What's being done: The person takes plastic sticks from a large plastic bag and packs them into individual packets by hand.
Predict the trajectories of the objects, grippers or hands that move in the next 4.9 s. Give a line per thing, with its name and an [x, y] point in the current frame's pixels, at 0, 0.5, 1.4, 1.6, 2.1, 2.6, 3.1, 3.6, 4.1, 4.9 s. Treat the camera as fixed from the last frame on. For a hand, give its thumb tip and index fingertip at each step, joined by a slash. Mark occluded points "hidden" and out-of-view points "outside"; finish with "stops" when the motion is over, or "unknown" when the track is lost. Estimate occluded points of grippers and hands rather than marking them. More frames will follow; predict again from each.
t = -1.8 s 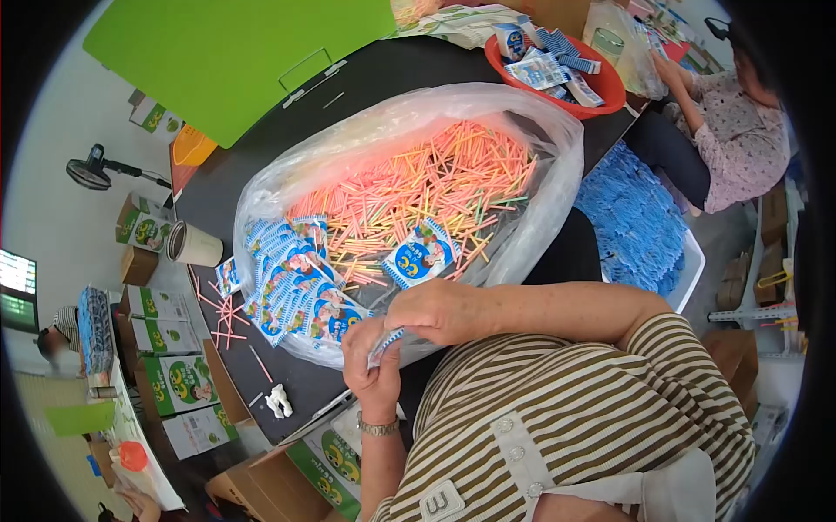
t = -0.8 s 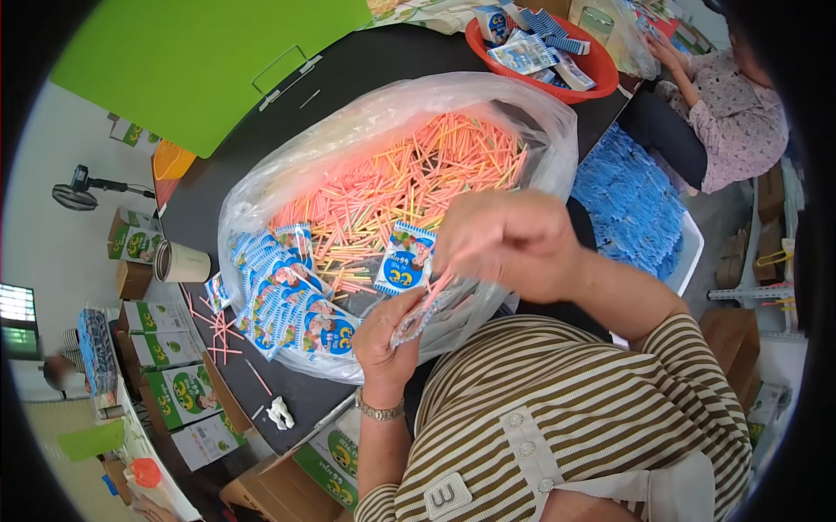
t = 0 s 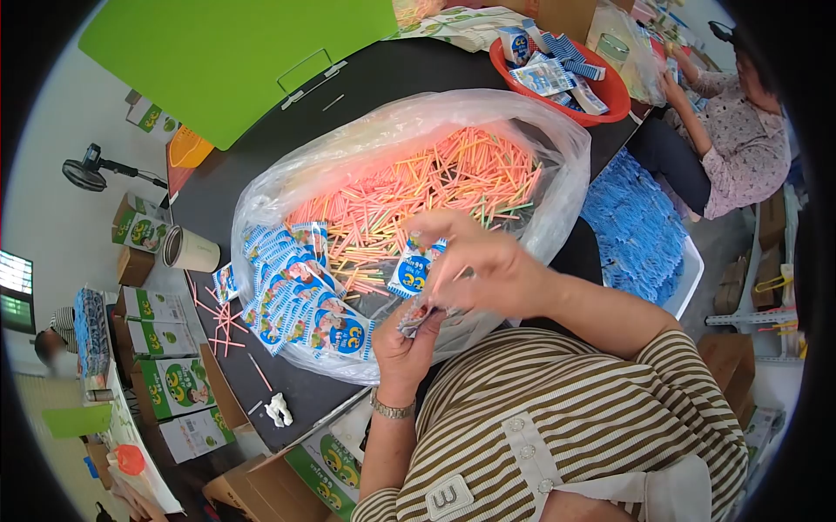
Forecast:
blue and white packet: [414, 317] [423, 322] [344, 334] [337, 335] stops
bunch of colored plastic sticks: hidden hidden hidden hidden hidden [470, 190] [463, 173] [435, 188] [437, 189] [458, 208]
left hand: [439, 316]/[429, 293] [435, 315]/[420, 288] [346, 331]/[326, 326] [421, 283]/[400, 257] [439, 284]/[431, 248] [442, 288]/[436, 253] [487, 182]/[491, 180] [421, 166]/[440, 164] [445, 190]/[459, 193] [454, 192]/[470, 191]
right hand: [442, 293]/[435, 288] [451, 302]/[436, 292] [481, 235]/[478, 227] [503, 200]/[501, 192] [486, 203]/[485, 181] [491, 204]/[487, 193] [477, 202]/[481, 208] [492, 175]/[486, 166] [492, 162]/[497, 156] [470, 242]/[449, 183]

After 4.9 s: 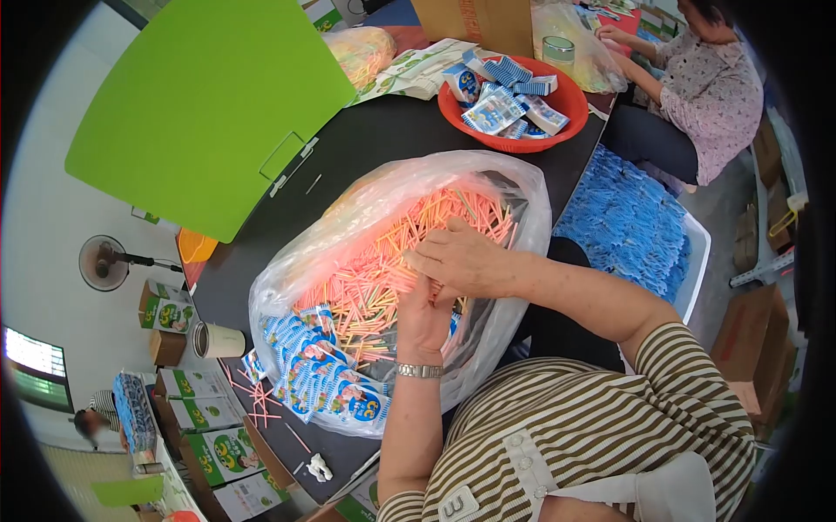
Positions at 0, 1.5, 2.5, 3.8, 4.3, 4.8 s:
blue and white packet: [452, 324] [452, 324] [434, 328] [425, 336] [424, 335] [435, 343]
bunch of colored plastic sticks: [428, 279] [430, 266] [461, 260] [429, 283] [441, 271] [415, 301]
left hand: [422, 265]/[437, 259] [439, 278]/[440, 273] [411, 308]/[403, 298] [415, 320]/[419, 328] [415, 321]/[416, 331] [425, 330]/[429, 328]
right hand: [444, 308]/[415, 259] [432, 264]/[434, 267] [464, 257]/[462, 255] [435, 281]/[431, 278] [441, 276]/[438, 271] [431, 321]/[423, 318]

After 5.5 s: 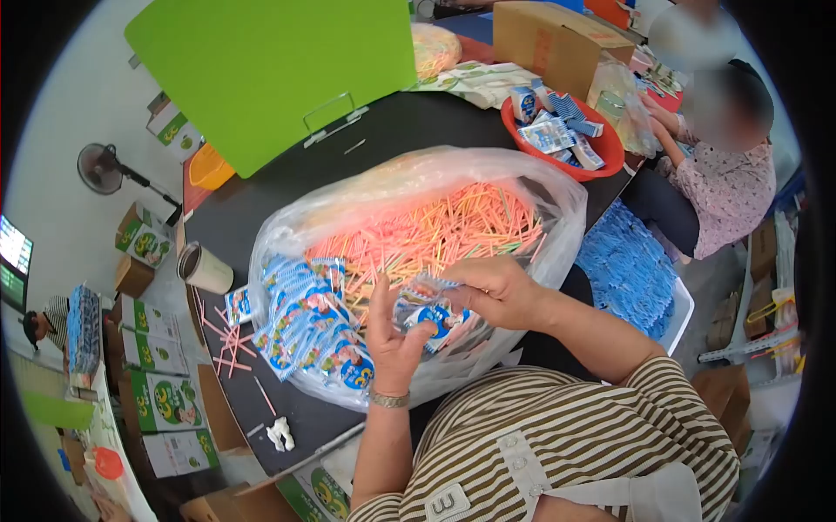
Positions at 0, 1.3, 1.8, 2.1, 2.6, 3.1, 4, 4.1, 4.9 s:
blue and white packet: [428, 292] [347, 349] stops
bunch of colored plastic sticks: hidden hidden hidden [453, 239] [443, 211] [448, 237] [421, 261] [436, 262] [440, 276]
left hand: [423, 304]/[402, 284] [447, 352]/[442, 330] [448, 349]/[440, 327] [453, 321]/[446, 297] [465, 207]/[475, 210] [436, 222]/[455, 226] [418, 248]/[434, 251] [413, 247]/[432, 250] [460, 292]/[466, 289]
right hand: [451, 306]/[437, 295] [470, 259]/[451, 254] [464, 259]/[459, 253] [458, 253]/[455, 247] [457, 248]/[457, 255] [470, 265]/[471, 261] [459, 232]/[464, 195] [456, 271]/[453, 228] [458, 293]/[445, 274]

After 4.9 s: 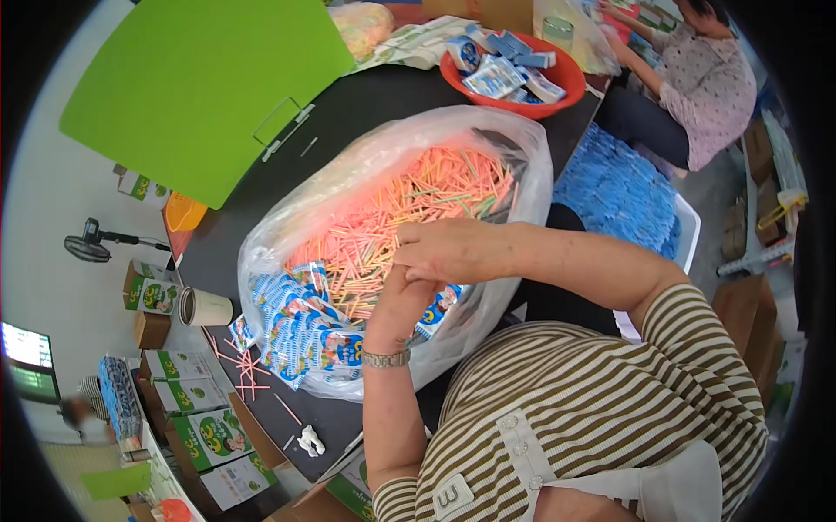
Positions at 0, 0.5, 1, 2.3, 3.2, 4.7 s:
blue and white packet: [440, 305] [440, 285] [442, 287] [423, 295] [429, 295] [350, 350]
bunch of colored plastic sticks: [402, 261] [460, 249] [451, 242] [431, 235] [412, 248] hidden
left hand: [428, 271]/[435, 266] [435, 289]/[417, 277] [425, 267]/[422, 258] [415, 285]/[414, 290] [418, 293]/[415, 283] [413, 314]/[389, 297]
right hand: [423, 275]/[405, 258] [472, 259]/[472, 256] [462, 250]/[460, 247] [443, 232]/[433, 225] [437, 247]/[427, 245] [458, 210]/[455, 208]

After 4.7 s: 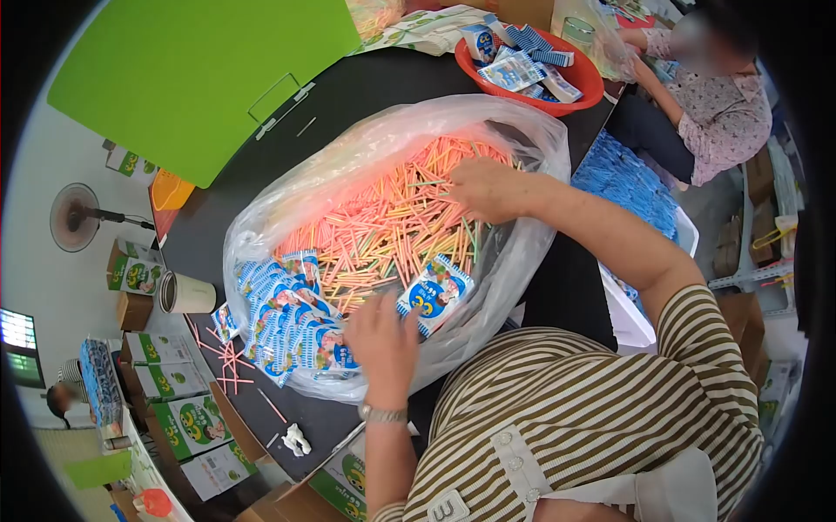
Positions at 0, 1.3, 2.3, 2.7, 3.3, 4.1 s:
bunch of colored plastic sticks: hidden [433, 212] [394, 205] [408, 214] [405, 222] [425, 215]
left hand: [413, 314]/[389, 295] [455, 313]/[445, 286] [390, 195]/[412, 192] [398, 203]/[405, 191] [413, 212]/[422, 206] [453, 229]/[452, 223]
right hand: [466, 205]/[462, 203] [456, 212]/[449, 200] [402, 210]/[402, 202] [435, 233]/[437, 231] [447, 248]/[453, 242] [428, 217]/[430, 207]

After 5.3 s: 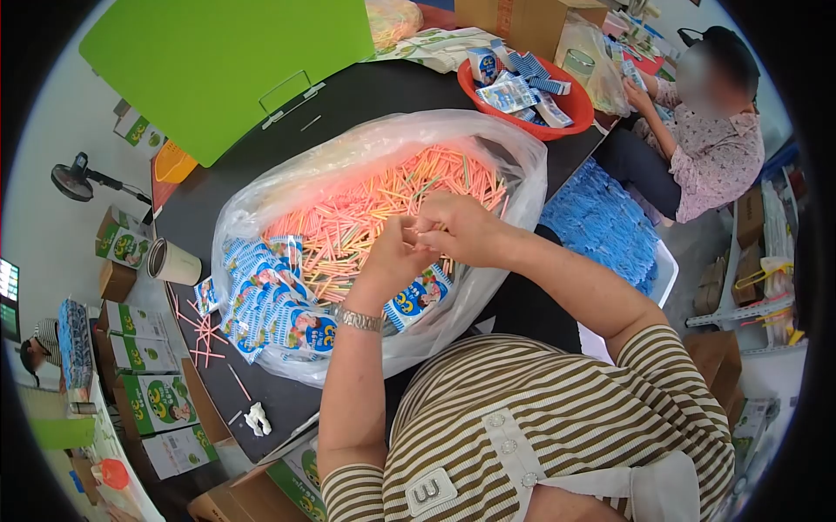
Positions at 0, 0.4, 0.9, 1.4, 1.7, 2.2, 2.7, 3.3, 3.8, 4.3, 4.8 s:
blue and white packet: [417, 295] [423, 290] [425, 292] [415, 283] [418, 287] [425, 287] [428, 294] [426, 267] [411, 302] [385, 321] [312, 338]
bunch of colored plastic sticks: [418, 235] [451, 234] [432, 254] [429, 225] [425, 230] [430, 227] hidden hidden hidden hidden hidden
left hand: [428, 250]/[422, 237] [423, 282]/[407, 268] [415, 266]/[405, 264] [404, 263]/[397, 261] [411, 267]/[407, 256] [416, 274]/[413, 259] [418, 278]/[415, 263] [429, 274]/[419, 250] [419, 307]/[410, 286] [396, 320]/[390, 303] [303, 343]/[299, 331]
right hand: [428, 237]/[427, 234] [461, 237]/[458, 236] [437, 262]/[435, 257] [446, 224]/[442, 216] [451, 243]/[442, 240] [457, 243]/[447, 239] [440, 273]/[435, 263] [452, 266]/[444, 255] [440, 293]/[425, 284] [417, 323]/[398, 314] [388, 338]/[372, 331]

